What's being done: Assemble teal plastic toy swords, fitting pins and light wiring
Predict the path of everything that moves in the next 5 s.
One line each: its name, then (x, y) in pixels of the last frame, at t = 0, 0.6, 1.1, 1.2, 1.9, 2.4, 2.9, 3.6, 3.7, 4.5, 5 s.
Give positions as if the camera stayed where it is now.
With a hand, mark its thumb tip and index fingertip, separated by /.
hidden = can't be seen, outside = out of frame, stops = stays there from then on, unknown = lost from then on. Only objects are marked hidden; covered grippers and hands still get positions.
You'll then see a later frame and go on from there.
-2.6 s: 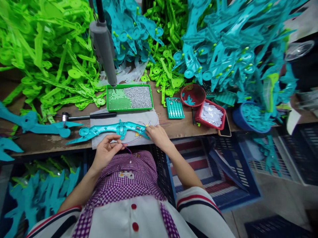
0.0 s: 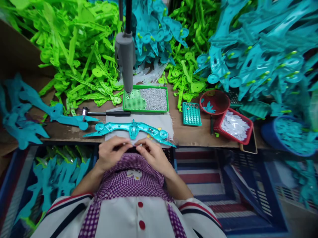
thin light wire: (133, 145) (134, 130) (140, 129) hidden hidden hidden hidden hidden hidden hidden hidden
left hand: (132, 144)/(129, 140) (124, 132)/(120, 131) (131, 122)/(130, 123) (131, 122)/(131, 123) (137, 128)/(133, 121) (135, 128)/(132, 123) (137, 131)/(135, 130) (137, 131)/(135, 129) (137, 132)/(134, 126) (135, 132)/(130, 131) (131, 129)/(131, 129)
right hand: (135, 147)/(131, 143) (147, 126)/(146, 129) (152, 131)/(151, 133) (151, 132)/(151, 134) (144, 131)/(145, 132) (144, 132)/(145, 133) (143, 132)/(144, 132) (144, 130)/(144, 131) (143, 130)/(144, 132) (141, 129)/(141, 131) (138, 129)/(138, 131)

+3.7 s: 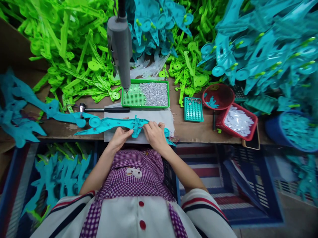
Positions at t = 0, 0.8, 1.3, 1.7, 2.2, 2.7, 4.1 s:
thin light wire: hidden hidden hidden hidden (139, 125) (139, 124) (136, 115)
left hand: (136, 129)/(134, 123) (134, 129)/(129, 129) (130, 127)/(131, 126) (133, 126)/(134, 127) (134, 127)/(135, 127) (131, 125)/(131, 127) (106, 118)/(104, 117)
right hand: (143, 128)/(144, 129) (141, 127)/(140, 128) (137, 126)/(137, 128) (139, 127)/(139, 128) (142, 127)/(141, 128) (143, 128)/(142, 126) (168, 109)/(163, 105)

